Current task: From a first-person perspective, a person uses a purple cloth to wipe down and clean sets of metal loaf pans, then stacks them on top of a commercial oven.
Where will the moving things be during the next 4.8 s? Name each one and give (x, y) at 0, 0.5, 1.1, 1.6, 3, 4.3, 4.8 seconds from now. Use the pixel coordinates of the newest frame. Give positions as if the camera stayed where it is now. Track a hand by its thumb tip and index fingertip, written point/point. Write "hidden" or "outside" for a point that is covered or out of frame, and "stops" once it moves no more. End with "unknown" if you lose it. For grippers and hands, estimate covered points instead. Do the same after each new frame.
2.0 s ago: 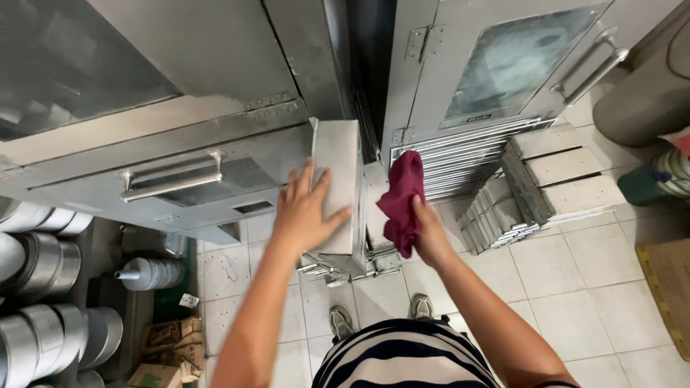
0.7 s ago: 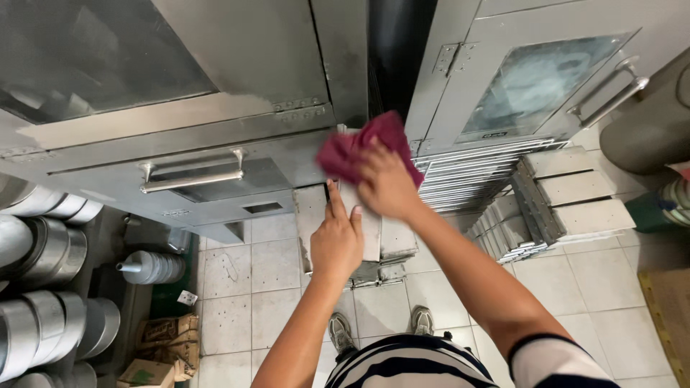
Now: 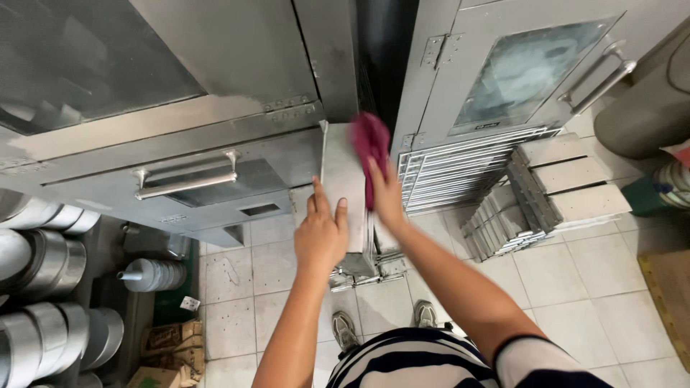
purple cloth: (370, 151) (354, 167) (354, 180) (355, 192) (364, 195) (354, 202) (325, 149)
set of joined metal loaf pans: (345, 192) (324, 196) (322, 194) (323, 196) (322, 195) (327, 190) (326, 199)
left hand: (344, 204)/(314, 181) (314, 208)/(290, 183) (307, 208)/(285, 183) (307, 209)/(287, 179) (302, 209)/(283, 178) (309, 205)/(293, 186) (302, 213)/(290, 187)
right hand: (360, 162)/(370, 153) (350, 170)/(357, 162) (347, 169)/(354, 162) (347, 185)/(354, 171) (362, 187)/(368, 184) (357, 206)/(348, 202) (317, 173)/(315, 157)

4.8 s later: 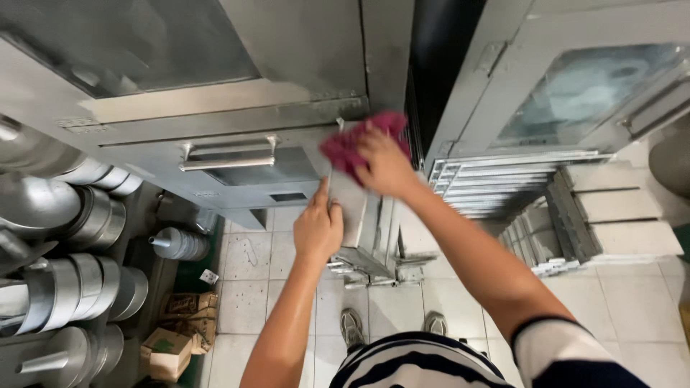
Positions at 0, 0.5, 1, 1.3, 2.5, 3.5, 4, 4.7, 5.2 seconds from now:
purple cloth: (364, 145) (389, 159) (420, 155) (454, 201) (427, 213) (423, 231) (447, 183) (422, 185) (388, 202)
set of joined metal loaf pans: (359, 194) (360, 190) (382, 188) (389, 198) (377, 195) (380, 195) (379, 187) (371, 203) (401, 196)
left hand: (334, 204)/(325, 178) (358, 204)/(332, 182) (384, 232)/(350, 173) (352, 235)/(369, 165) (361, 220)/(357, 163) (361, 216)/(357, 158) (367, 212)/(359, 156) (361, 236)/(342, 165) (361, 243)/(316, 182)
right hand: (353, 168)/(353, 152) (380, 163)/(392, 148) (420, 128)/(424, 127) (462, 183)/(457, 179) (426, 203)/(424, 201) (425, 233)/(423, 222) (446, 183)/(440, 177) (389, 204)/(393, 175) (367, 225)/(360, 202)

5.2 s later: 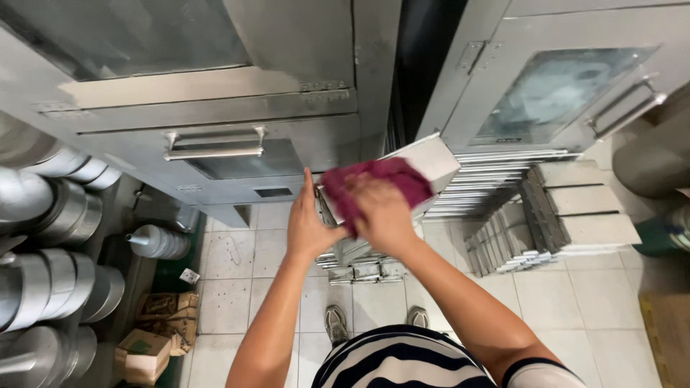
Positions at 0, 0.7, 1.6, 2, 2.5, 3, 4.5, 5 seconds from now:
purple cloth: (375, 189) (366, 203) (414, 177) (402, 204) (359, 210) (381, 201) (398, 214) (395, 223)
set of joined metal loaf pans: (388, 183) (381, 196) (370, 195) (377, 188) (371, 177) (366, 177) (376, 180) (379, 179)
left hand: (349, 228)/(306, 169) (347, 245)/(306, 196) (352, 239)/(320, 198) (366, 202)/(335, 171) (352, 188)/(330, 160) (350, 184)/(326, 158) (363, 197)/(336, 165) (361, 196)/(335, 165)
right hand: (355, 211)/(349, 189) (343, 238)/(334, 214) (401, 193)/(413, 165) (395, 206)/(414, 193) (346, 237)/(346, 217) (364, 213)/(379, 193) (405, 199)/(414, 198) (400, 208)/(409, 210)

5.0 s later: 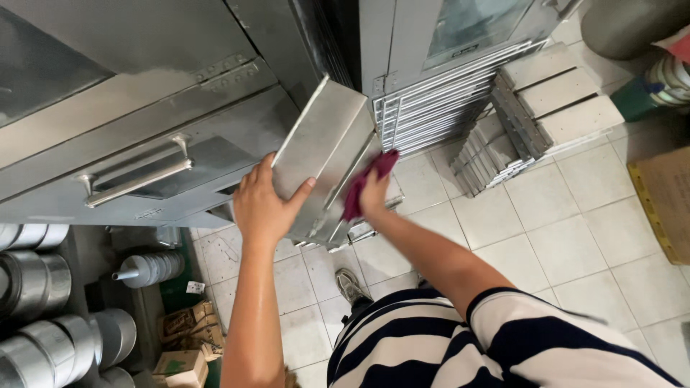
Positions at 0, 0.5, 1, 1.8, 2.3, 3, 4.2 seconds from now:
purple cloth: (368, 183) (361, 185) (338, 190) (346, 236) (420, 157) (446, 207) (415, 189)
set of joined metal loaf pans: (327, 156) (327, 154) (326, 150) (332, 154) (339, 156) (339, 193) (307, 153)
left hand: (313, 184)/(273, 155) (317, 183)/(277, 156) (307, 173)/(278, 153) (326, 188)/(290, 160) (325, 216)/(295, 157) (274, 198)/(311, 146) (332, 161)/(277, 125)
right hand: (368, 167)/(379, 164) (367, 159)/(368, 157) (334, 200)/(343, 168) (348, 223)/(348, 220) (436, 140)/(427, 143) (465, 188)/(456, 186) (418, 184)/(413, 180)

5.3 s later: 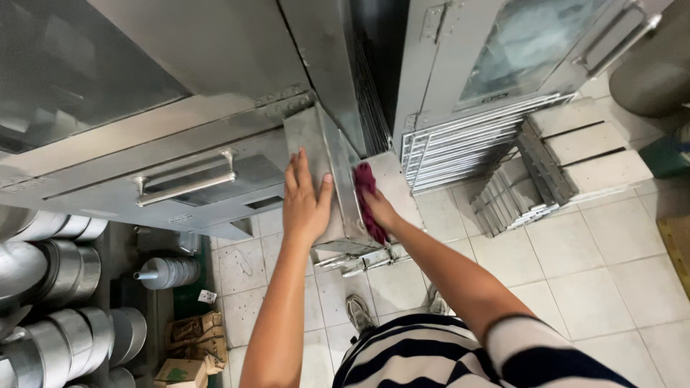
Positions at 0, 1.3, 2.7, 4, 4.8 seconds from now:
purple cloth: (369, 202) (363, 199) (342, 153) (357, 173) (351, 181)
right hand: (354, 187)/(355, 183) (357, 189)/(357, 189) (327, 143)/(331, 136) (350, 166)/(348, 160) (341, 179)/(340, 164)

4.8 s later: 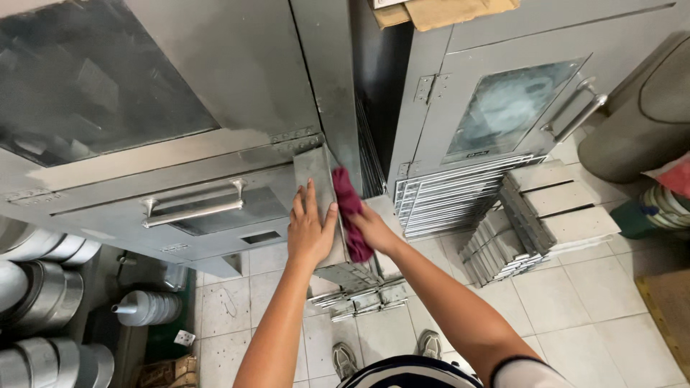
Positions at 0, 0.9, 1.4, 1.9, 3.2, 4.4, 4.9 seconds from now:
purple cloth: (350, 213) (353, 216) (351, 200) (359, 213) (368, 238) (401, 218) (451, 178)
set of joined metal loaf pans: (327, 213) (327, 211) (327, 212) (328, 214) (330, 212) (340, 236) (339, 230)
left hand: (335, 204)/(310, 181) (336, 205)/(311, 181) (337, 206)/(311, 183) (341, 209)/(310, 183) (349, 220)/(303, 182) (364, 247)/(344, 199) (357, 219)/(341, 184)
right hand: (342, 211)/(341, 198) (346, 209)/(347, 201) (341, 189)/(342, 184) (348, 201)/(349, 198) (360, 227)/(360, 224) (398, 215)/(392, 211) (451, 192)/(449, 183)

